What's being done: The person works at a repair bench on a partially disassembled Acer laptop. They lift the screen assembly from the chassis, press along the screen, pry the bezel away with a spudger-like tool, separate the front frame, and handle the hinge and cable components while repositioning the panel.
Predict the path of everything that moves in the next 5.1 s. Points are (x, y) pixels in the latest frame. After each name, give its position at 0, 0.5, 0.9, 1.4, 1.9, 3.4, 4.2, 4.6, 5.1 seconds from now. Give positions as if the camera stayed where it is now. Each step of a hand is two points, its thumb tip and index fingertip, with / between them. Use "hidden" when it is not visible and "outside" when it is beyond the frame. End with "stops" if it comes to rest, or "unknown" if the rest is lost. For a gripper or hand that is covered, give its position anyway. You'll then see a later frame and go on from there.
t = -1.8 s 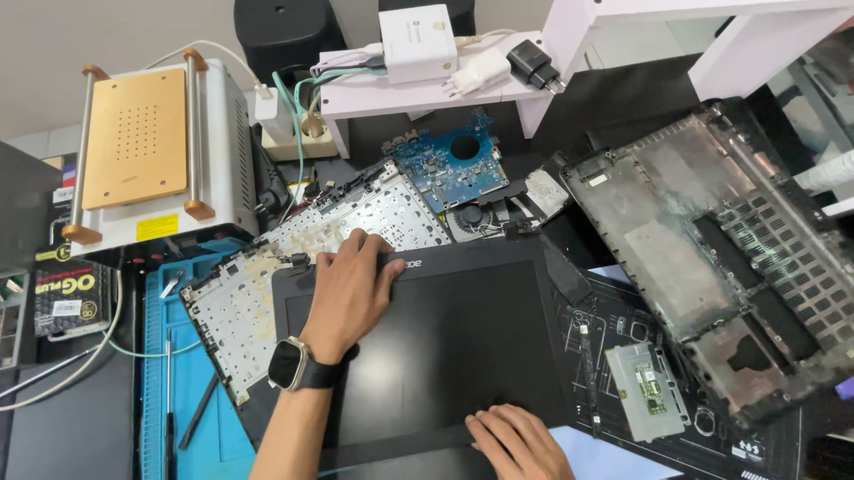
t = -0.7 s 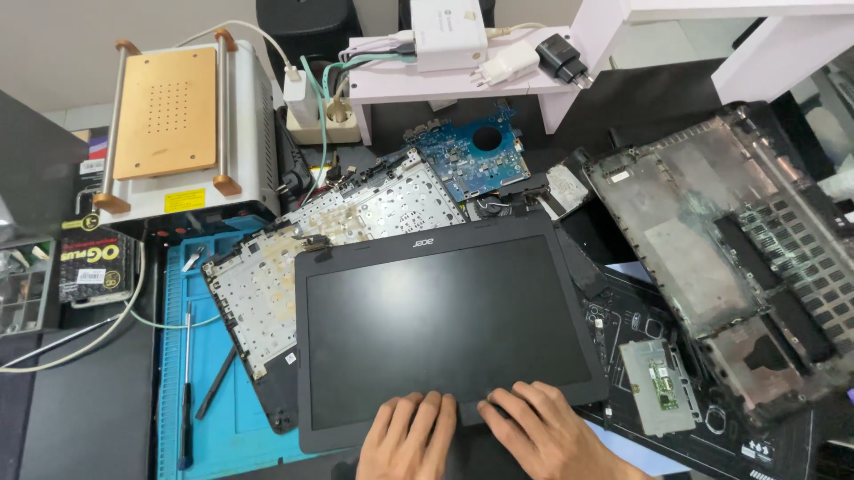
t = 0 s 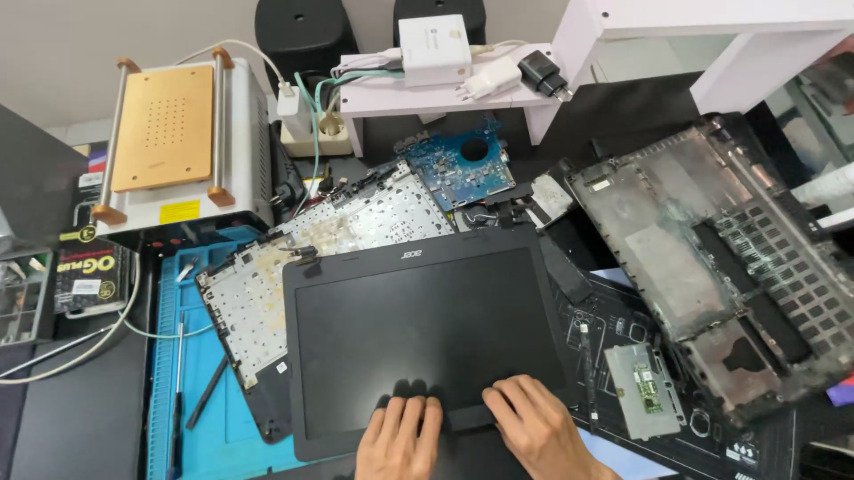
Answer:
black Acer laptop screen assembly: (424, 343) (418, 335) (418, 333) (418, 338) (416, 340) (424, 337) (423, 333) (420, 328) (417, 325)
left hand: (428, 413)/(430, 395) (431, 412)/(432, 395) (431, 415)/(432, 376) (428, 420)/(430, 375) (433, 422)/(434, 387) (419, 442)/(397, 414) (418, 304)/(399, 254) stops
right hand: (505, 415)/(490, 389) (495, 416)/(480, 390) (467, 423)/(460, 391) (467, 432)/(456, 396) (477, 430)/(470, 407) (493, 427)/(488, 394) (429, 311)/(426, 258) stops

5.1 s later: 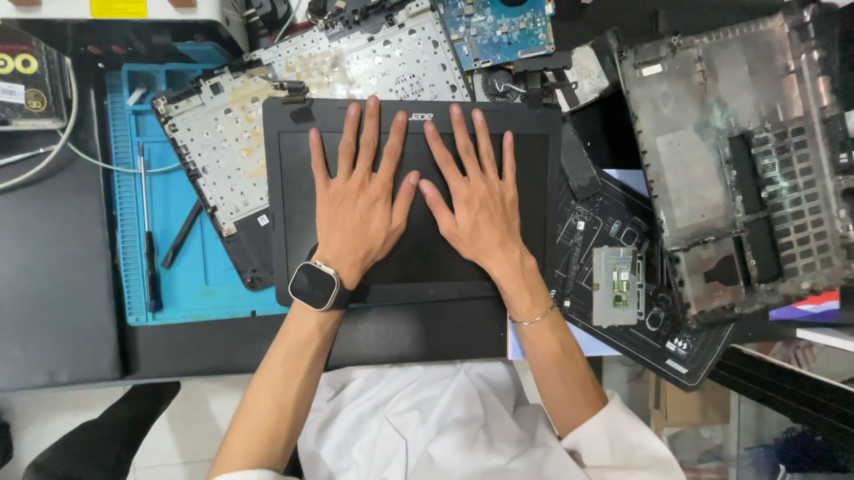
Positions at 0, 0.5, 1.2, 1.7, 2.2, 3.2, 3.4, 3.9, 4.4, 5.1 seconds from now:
black Acer laptop screen assembly: (414, 203) (414, 295) (413, 218) (412, 220) (413, 222) (419, 228) (419, 228) (425, 229) (422, 230) (417, 228)
left hand: (415, 177)/(400, 115) (415, 262)/(404, 205) (414, 188)/(399, 127) (415, 191)/(403, 128) (414, 326)/(411, 283) (395, 336)/(410, 299) (393, 339)/(411, 302) (374, 330)/(393, 298) (374, 341)/(393, 298) (384, 332)/(392, 294)
right hand: (423, 185)/(430, 125) (422, 269)/(431, 214) (423, 197)/(430, 137) (431, 214)/(438, 155) (451, 325)/(448, 290) (507, 324)/(511, 296) (512, 325)/(514, 306) (521, 329)/(520, 300) (531, 318)/(513, 299) (515, 324)/(506, 290)

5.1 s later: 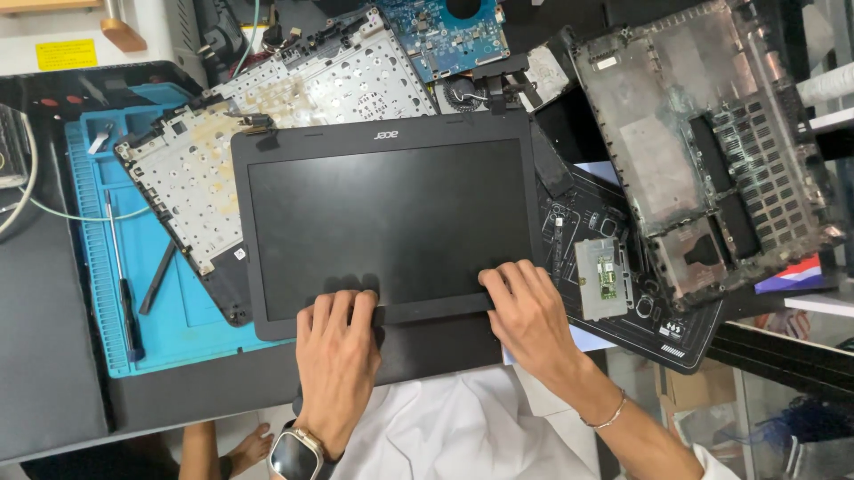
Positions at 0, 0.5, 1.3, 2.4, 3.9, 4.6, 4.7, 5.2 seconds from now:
left hand: (369, 334)/(372, 296) (365, 335)/(371, 293) (371, 330)/(380, 289) (451, 322)/(466, 293) (244, 268)/(231, 261) (241, 262)/(230, 257) (241, 261)/(228, 254) (238, 245)/(214, 233)
right hand: (498, 310)/(484, 278) (500, 307)/(488, 281) (524, 256)/(542, 235) (490, 315)/(490, 300) (418, 268)/(424, 244) (361, 154)/(356, 126) (354, 154)/(355, 124) (341, 162)/(354, 125)

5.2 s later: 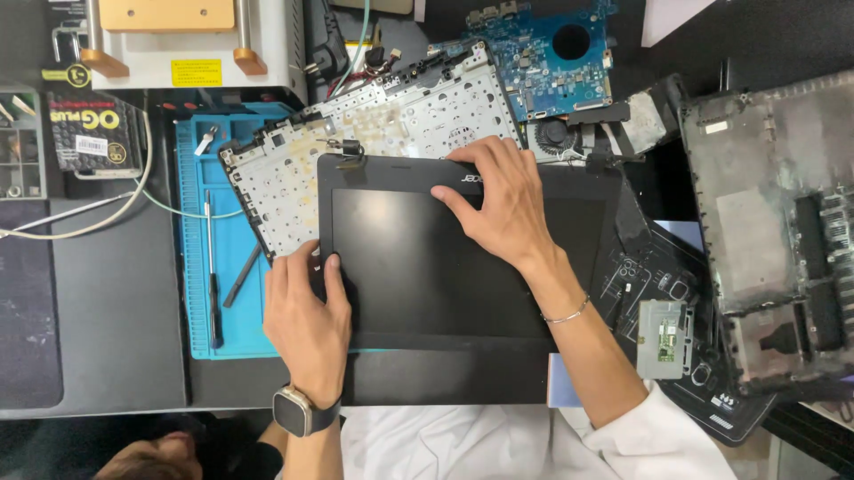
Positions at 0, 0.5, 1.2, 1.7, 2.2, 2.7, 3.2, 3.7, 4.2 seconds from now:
black spudger pry tool: (243, 276) (243, 276) (243, 276) (243, 276) (243, 268) (243, 261) (243, 254) (211, 262) (270, 257)
left hand: (331, 257)/(312, 242) (333, 246)/(314, 237) (309, 249)/(311, 234) (330, 249)/(321, 237) (334, 224)/(316, 200) (238, 230)/(225, 215) (232, 269)/(219, 270) (194, 272)/(190, 274) (257, 292)/(252, 292)
right hand: (436, 191)/(456, 158) (436, 190)/(455, 158) (360, 279)/(339, 235) (360, 275)/(339, 233) (363, 276)/(338, 220) (367, 273)/(336, 215) (365, 274)/(331, 217) (363, 275)/(328, 223) (388, 221)/(378, 189)

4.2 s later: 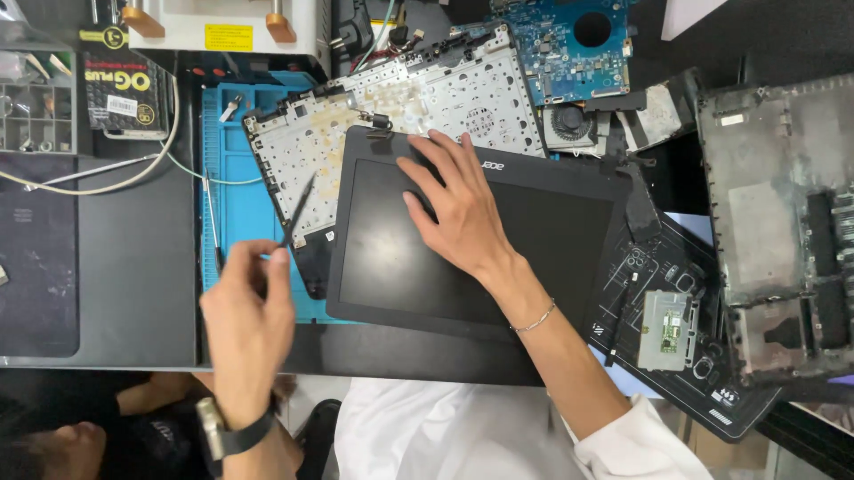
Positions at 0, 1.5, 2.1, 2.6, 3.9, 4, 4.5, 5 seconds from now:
black Acer laptop screen assembly: (475, 240) (481, 244) (489, 253) (478, 247) (476, 250) stops
black spudger pry tool: (295, 217) (374, 215) (362, 216) (363, 209) (370, 200) stops
left hand: (279, 251)/(274, 253) (370, 220)/(382, 228) (356, 218)/(360, 228) (359, 213)/(366, 231) (364, 199)/(374, 218) (363, 198)/(374, 217) (369, 202)/(376, 219) (360, 195)/(371, 214)
right hand: (410, 197)/(403, 164) (402, 197)/(399, 161) (400, 176)/(405, 144) (398, 182)/(399, 140) (381, 162)/(406, 142) (381, 160)/(405, 140) (393, 162)/(406, 137) (419, 179)/(406, 132)

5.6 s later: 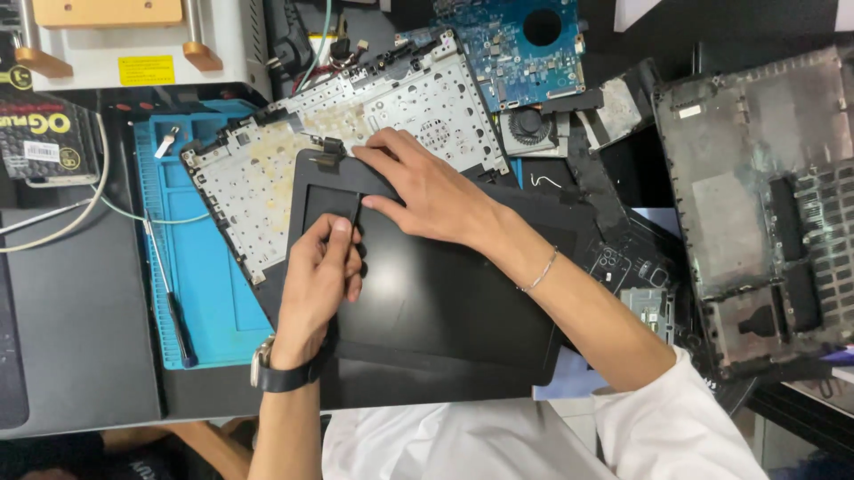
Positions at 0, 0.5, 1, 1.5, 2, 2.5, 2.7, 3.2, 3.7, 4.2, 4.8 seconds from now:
black Acer laptop screen assembly: (431, 271) (428, 264) (428, 260) (426, 261) (426, 262) (418, 258) (427, 262) (435, 259) (430, 262) stops
black spudger pry tool: (352, 229) (348, 219) (216, 263) (218, 281) stops
left hand: (344, 219)/(358, 243) (341, 214)/(356, 239) (215, 262)/(196, 269) (310, 195)/(285, 184) (311, 221)/(296, 228) (281, 305)/(296, 312) (290, 310)/(310, 310) (287, 294)/(302, 313) (291, 293)/(306, 310) (250, 279)/(314, 296) (276, 285)/(317, 294)
right hand: (368, 208)/(357, 154) (373, 193)/(382, 157) (374, 192)/(384, 145) (375, 192)/(391, 146) (372, 190)/(391, 148) (367, 185)/(387, 150) (369, 182)/(390, 146) (345, 340)/(357, 293) (361, 358)/(362, 335) (367, 350)/(362, 344) (352, 378)/(363, 346)

